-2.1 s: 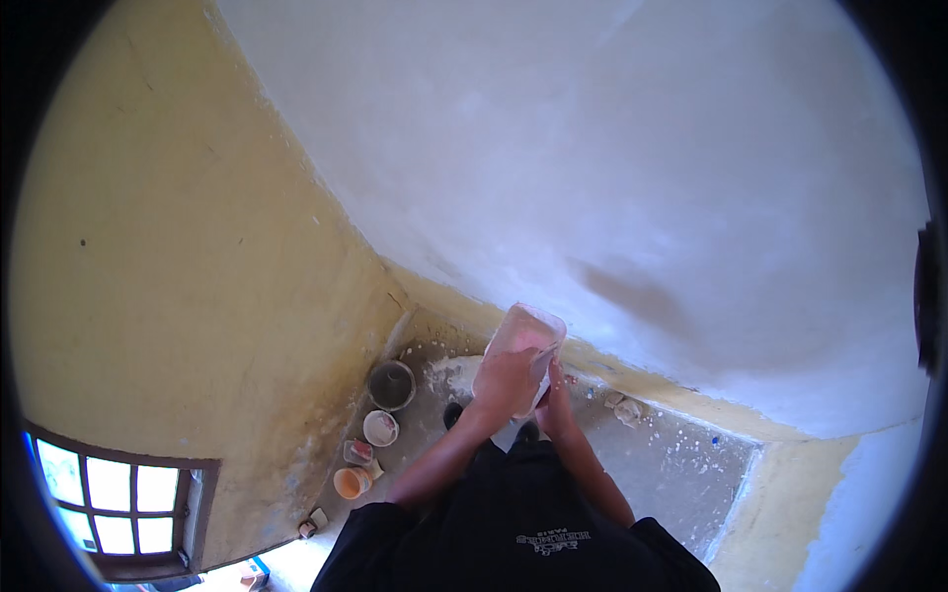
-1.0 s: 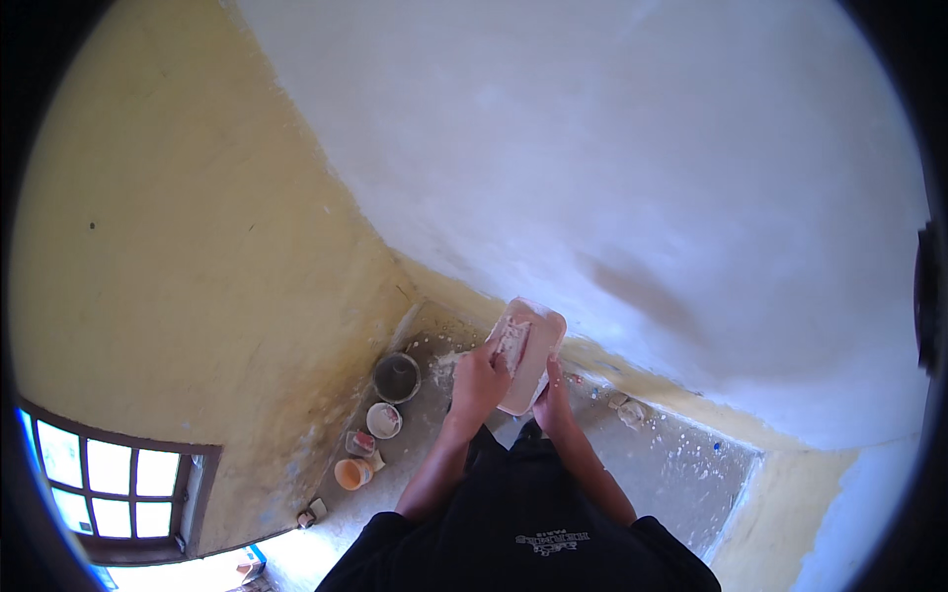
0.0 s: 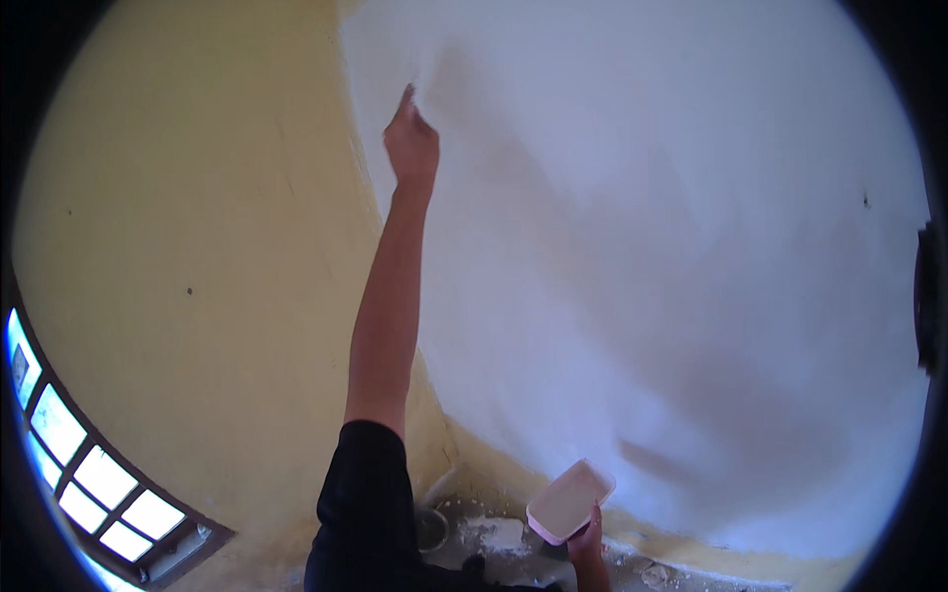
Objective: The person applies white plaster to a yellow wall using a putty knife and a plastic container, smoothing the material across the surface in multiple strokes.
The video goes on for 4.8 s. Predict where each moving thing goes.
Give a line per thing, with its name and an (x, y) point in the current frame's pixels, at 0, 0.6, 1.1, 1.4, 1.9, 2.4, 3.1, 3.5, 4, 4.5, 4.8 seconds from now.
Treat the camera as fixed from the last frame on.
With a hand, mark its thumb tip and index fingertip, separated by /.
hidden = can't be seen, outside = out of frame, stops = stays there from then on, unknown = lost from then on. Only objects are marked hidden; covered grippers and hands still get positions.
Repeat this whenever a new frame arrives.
red plaster-covered putty knife: (415, 80) (391, 99) (509, 30) (432, 78) (390, 192) (418, 120) (405, 271) (368, 196) (378, 159) (364, 204) (444, 164)
pink rectangular plastic container: (569, 502) (559, 506) (560, 501) (550, 500) (526, 489) (497, 492) (451, 482) (466, 489) (471, 489) (484, 496) (488, 497)
left hand: (415, 117)/(411, 99) (402, 125)/(397, 119) (518, 79)/(517, 63) (437, 127)/(437, 96) (388, 206)/(390, 192) (423, 157)/(421, 139) (392, 296)/(395, 273) (377, 215)/(377, 208) (390, 206)/(385, 180) (375, 217)/(377, 211) (452, 211)/(448, 181)
right hand: (593, 506)/(582, 495) (590, 503)/(563, 493) (585, 503)/(558, 494) (576, 506)/(566, 490) (549, 496)/(540, 484) (516, 500)/(509, 489) (466, 489)/(463, 481) (484, 496)/(480, 489) (488, 498)/(487, 491) (504, 505)/(501, 498) (508, 506)/(503, 497)

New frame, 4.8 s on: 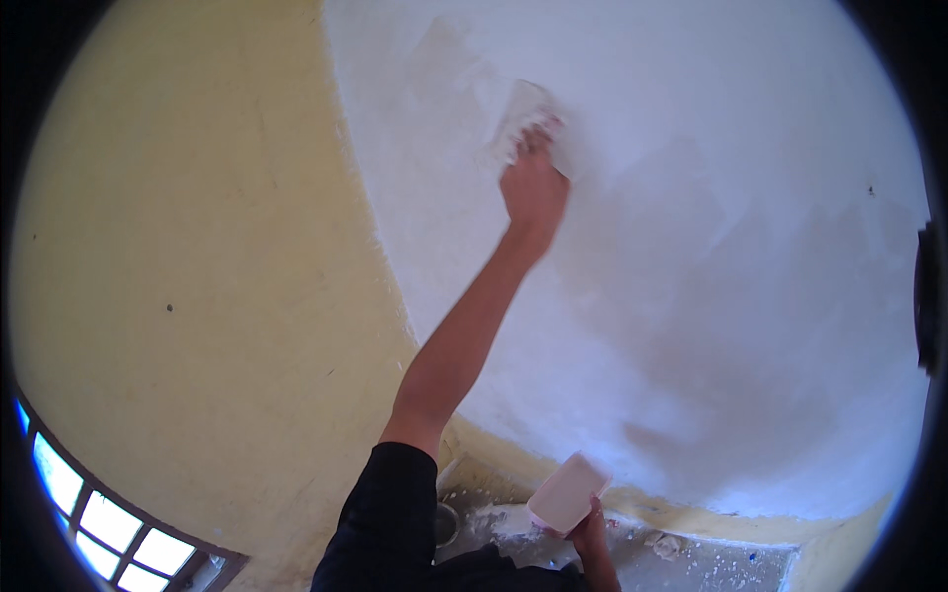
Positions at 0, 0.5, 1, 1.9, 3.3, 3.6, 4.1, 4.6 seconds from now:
red plaster-covered putty knife: (527, 118) (553, 456) (555, 467) (545, 464) (501, 122) (565, 188) (514, 300) (451, 190)
left hand: (536, 174)/(530, 139) (538, 451)/(536, 452) (546, 487)/(548, 476) (519, 471)/(529, 462) (524, 163)/(513, 148) (550, 227)/(556, 190) (508, 338)/(510, 306) (468, 222)/(460, 205)

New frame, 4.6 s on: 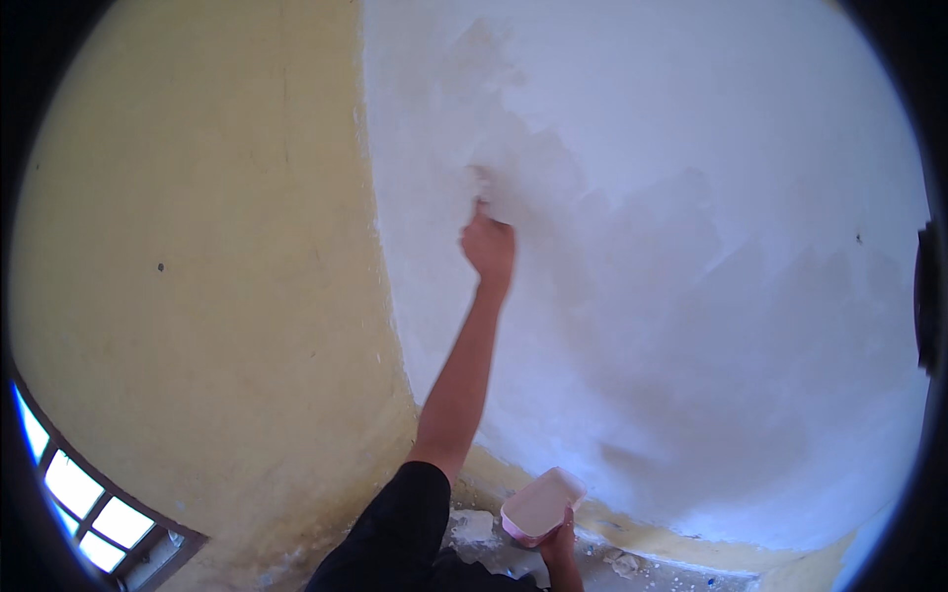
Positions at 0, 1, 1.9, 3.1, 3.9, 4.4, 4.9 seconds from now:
red plaster-covered putty knife: (478, 189) (471, 261) (515, 175) (550, 355) (554, 495) (516, 477) (512, 472)
pink rectangular plastic container: (541, 506) (521, 494) (528, 502) (527, 499) (537, 488) stops
left hand: (491, 225)/(484, 207) (472, 282)/(473, 266) (520, 233)/(521, 198) (532, 373)/(533, 371) (551, 495)/(543, 489) (501, 471)/(507, 466) (493, 473)/(502, 465)
right hand: (571, 505)/(554, 495) (548, 497)/(536, 487) (559, 505)/(543, 494) (552, 502)/(542, 493) (562, 492)/(548, 487) stops

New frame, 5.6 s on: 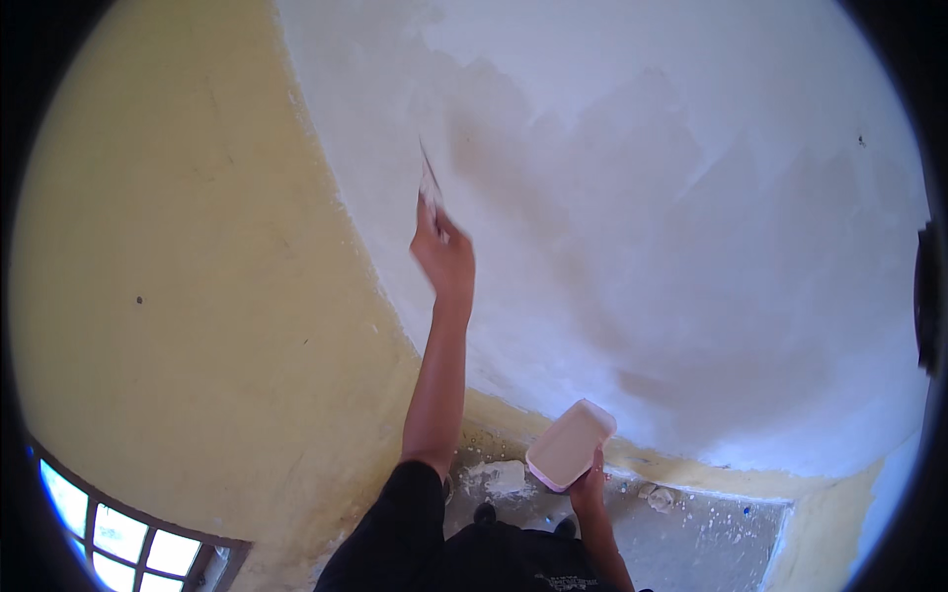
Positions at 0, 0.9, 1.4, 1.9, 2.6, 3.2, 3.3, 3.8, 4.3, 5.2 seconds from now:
red plaster-covered putty knife: (430, 178) (433, 139) (499, 176) (507, 230) (538, 134) (467, 189) (499, 219) (405, 187) (569, 226) (427, 197)
pink rectangular plastic container: (570, 444) (586, 453) (592, 448) (585, 444) (603, 445) (585, 452) (589, 451) (581, 451) (588, 453) (559, 453)
left hand: (442, 216)/(432, 193) (450, 170)/(440, 152) (495, 207)/(500, 200) (503, 270)/(507, 236) (550, 195)/(540, 156) (469, 227)/(459, 196) (505, 261)/(501, 228) (424, 208)/(417, 196) (548, 265)/(552, 240) (433, 233)/(421, 204)
right hand: (599, 448)/(584, 437) (617, 453)/(601, 442) (623, 448)/(605, 437) (618, 448)/(600, 437) (634, 445)/(616, 435) (616, 455)/(602, 442) (619, 454)/(605, 441) (610, 456)/(594, 445) (619, 455)/(602, 444) (581, 455)/(569, 443)

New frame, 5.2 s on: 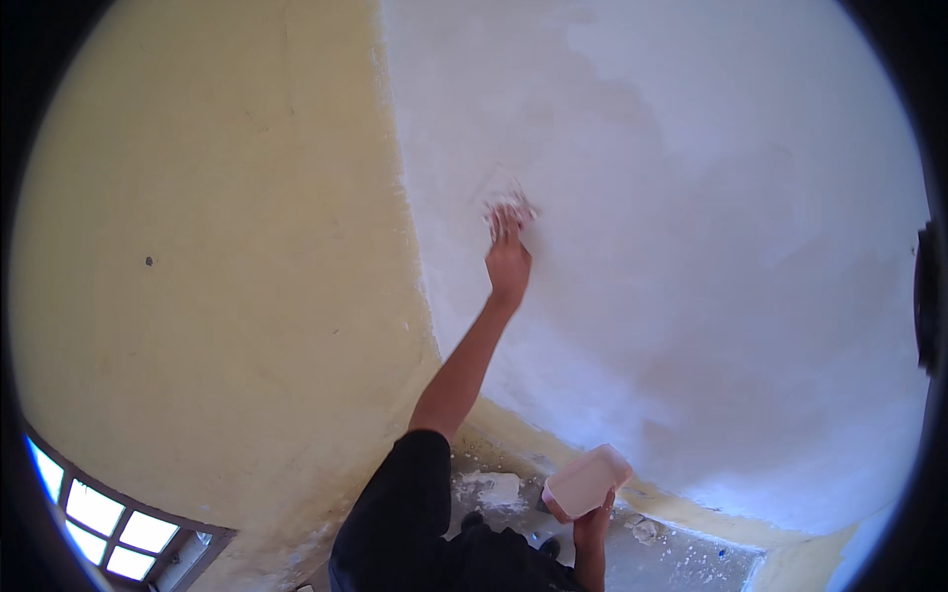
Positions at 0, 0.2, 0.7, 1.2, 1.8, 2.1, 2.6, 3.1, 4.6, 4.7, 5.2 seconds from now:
red plaster-covered putty knife: (505, 201) (500, 257) (479, 172) (464, 219) (402, 242) (506, 206) (574, 403) (556, 440) (537, 369) (493, 278) (550, 195)
pink rectangular plastic container: (587, 482) (566, 476) (551, 477) (571, 473) (572, 464) (587, 467) (587, 455) (559, 450) (586, 451) (585, 454) (609, 468)
left hand: (502, 241)/(499, 208) (485, 291)/(484, 266) (488, 222)/(478, 188) (488, 260)/(473, 232) (420, 257)/(418, 253) (514, 251)/(507, 220) (555, 399)/(553, 403) (560, 459)/(553, 446) (507, 375)/(515, 368) (480, 285)/(485, 278) (542, 235)/(551, 200)
right hand: (610, 487)/(596, 473) (593, 482)/(582, 468) (580, 481)/(567, 467) (600, 480)/(586, 466) (601, 471)/(588, 459) (614, 472)/(600, 459) (602, 465)/(592, 454) (581, 456)/(570, 448) (611, 450)/(590, 440) (615, 452)/(593, 441) (638, 471)/(620, 457)

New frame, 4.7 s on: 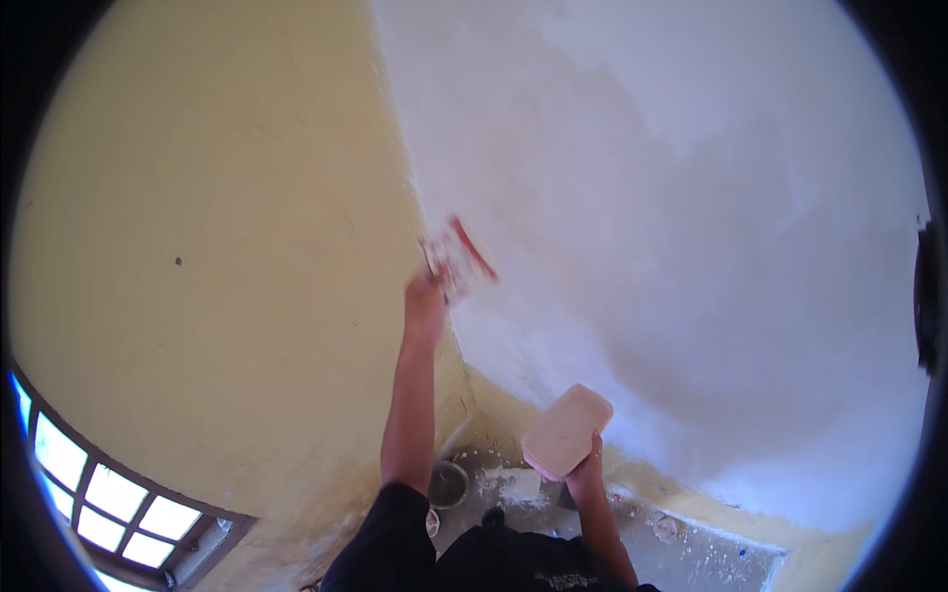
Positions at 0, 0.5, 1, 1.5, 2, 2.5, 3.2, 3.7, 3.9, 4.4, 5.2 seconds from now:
red plaster-covered putty knife: (458, 260) (509, 185) (428, 138) (402, 70) (448, 118) (414, 125) (371, 104) (381, 90) (419, 62) (434, 109) (393, 171)
pink rectangular plastic container: (567, 432) (595, 449) (618, 460) (579, 439) (580, 440) (580, 440) (573, 445) (574, 441) (575, 443) (572, 443) (566, 443)
left hand: (445, 266)/(453, 261) (508, 221)/(509, 189) (435, 154)/(433, 156) (421, 98)/(417, 79) (435, 138)/(443, 135) (422, 160)/(416, 133) (370, 119)/(370, 114) (387, 106)/(387, 106) (421, 92)/(418, 76) (444, 141)/(437, 117) (406, 180)/(406, 180)
right hand: (596, 431)/(577, 419) (625, 453)/(609, 439) (649, 461)/(630, 447) (609, 441)/(593, 429) unknown

